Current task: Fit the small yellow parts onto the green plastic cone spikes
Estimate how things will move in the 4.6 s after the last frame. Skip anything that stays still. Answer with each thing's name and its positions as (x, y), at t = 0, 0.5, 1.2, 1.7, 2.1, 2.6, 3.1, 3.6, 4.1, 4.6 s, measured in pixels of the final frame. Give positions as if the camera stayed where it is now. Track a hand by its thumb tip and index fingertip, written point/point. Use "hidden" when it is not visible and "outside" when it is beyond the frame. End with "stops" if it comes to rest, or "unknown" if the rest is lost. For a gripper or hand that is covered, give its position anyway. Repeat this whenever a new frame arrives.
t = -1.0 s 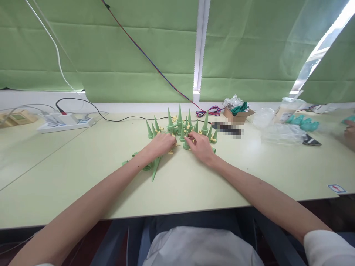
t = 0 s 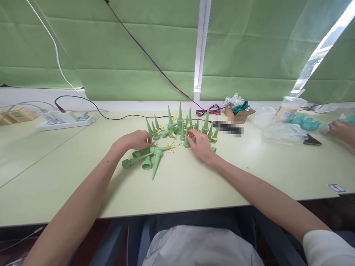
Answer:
green plastic cone spike: (141, 152) (142, 151) (171, 152) (177, 151) (178, 148) (180, 150) (179, 150) stops
small yellow plastic valve: hidden hidden hidden hidden hidden (172, 151) (171, 151) (175, 138) (171, 131) (182, 138)
left hand: (152, 146)/(149, 146) (151, 145)/(150, 144) (176, 140)/(170, 140) (180, 142)/(174, 143) (182, 144)/(178, 145) (172, 150)/(173, 152) (170, 152)/(171, 157) (172, 142)/(173, 141) (169, 134)/(169, 130) (178, 140)/(179, 138)
right hand: (187, 137)/(187, 134) (181, 148)/(175, 143) (181, 151)/(176, 149) (184, 148)/(178, 145) (178, 151)/(178, 148) (180, 152)/(180, 150) (179, 153)/(177, 148) (178, 154)/(177, 149) (177, 154)/(175, 145) (185, 141)/(182, 141)

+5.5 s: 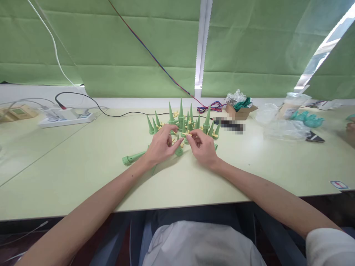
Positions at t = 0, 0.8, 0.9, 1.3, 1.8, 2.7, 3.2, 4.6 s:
green plastic cone spike: (179, 149) (179, 146) (177, 143) (174, 139) (174, 139) (177, 140) (178, 141) (186, 143)
small yellow plastic valve: (186, 135) (186, 136) (186, 137) (183, 144) (181, 144) (183, 143) (183, 142) (190, 141)
left hand: (182, 139)/(179, 132) (184, 142)/(174, 147) (183, 140)/(172, 145) (179, 134)/(176, 138) (181, 135)/(179, 139) (184, 139)/(181, 142) (184, 138)/(183, 142) (188, 144)/(180, 151)
right hand: (187, 136)/(189, 139) (188, 138)/(187, 140) (187, 139)/(187, 141) (183, 145)/(184, 146) (183, 145)/(183, 148) (184, 143)/(186, 149) (185, 141)/(190, 151) (192, 134)/(196, 143)

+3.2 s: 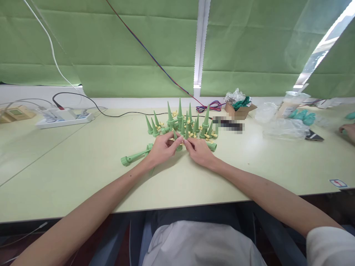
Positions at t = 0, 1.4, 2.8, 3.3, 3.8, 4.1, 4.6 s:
green plastic cone spike: (177, 141) (185, 143) (183, 138) (184, 138) stops
small yellow plastic valve: (183, 142) (190, 141) (188, 139) (188, 140) (189, 139) (190, 138) (191, 136)
left hand: (183, 138)/(182, 142) (187, 144)/(179, 151) (186, 141)/(179, 148) (184, 143)/(180, 146) (183, 143)/(184, 144) (184, 144)/(184, 145) (184, 140)/(183, 137)
right hand: (184, 141)/(190, 151) (191, 133)/(195, 143) (189, 135)/(193, 144) (188, 135)/(194, 145) unknown

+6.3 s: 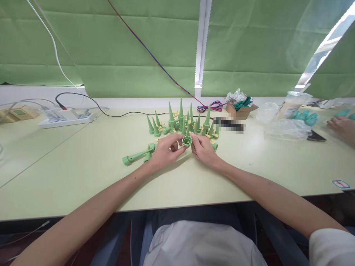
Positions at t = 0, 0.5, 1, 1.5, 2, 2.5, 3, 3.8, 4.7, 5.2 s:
left hand: (188, 146)/(186, 141) (185, 145)/(185, 135) (187, 144)/(179, 146) (184, 136)/(187, 150) (185, 140)/(183, 151) (188, 147)/(185, 149) (187, 148)/(184, 149) (184, 144)/(188, 139) (187, 139)/(184, 153) (189, 147)/(183, 150)

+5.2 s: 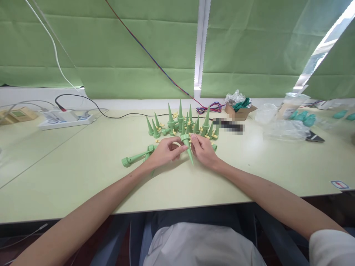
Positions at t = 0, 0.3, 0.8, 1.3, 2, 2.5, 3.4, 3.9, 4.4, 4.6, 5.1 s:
green plastic cone spike: (188, 146) (188, 146) (186, 143) (187, 139) (185, 144) (184, 141) (186, 141) (185, 140) (189, 137) (187, 139) (187, 139)
left hand: (189, 148)/(183, 151) (189, 149)/(184, 144) (188, 148)/(186, 142) (188, 143)/(183, 140) (184, 139)/(183, 149) (187, 144)/(181, 150) (188, 147)/(184, 150) (187, 145)/(187, 146) (184, 139)/(183, 146) (184, 138)/(185, 153) (185, 137)/(187, 153)

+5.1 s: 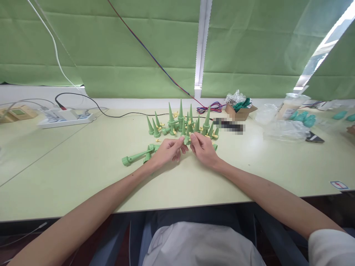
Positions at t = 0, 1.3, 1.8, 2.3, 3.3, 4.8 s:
left hand: (186, 137)/(187, 153) (188, 148)/(184, 141) (187, 147)/(186, 141) (186, 142)/(186, 150) (184, 141)/(188, 153) (185, 143)/(186, 142)

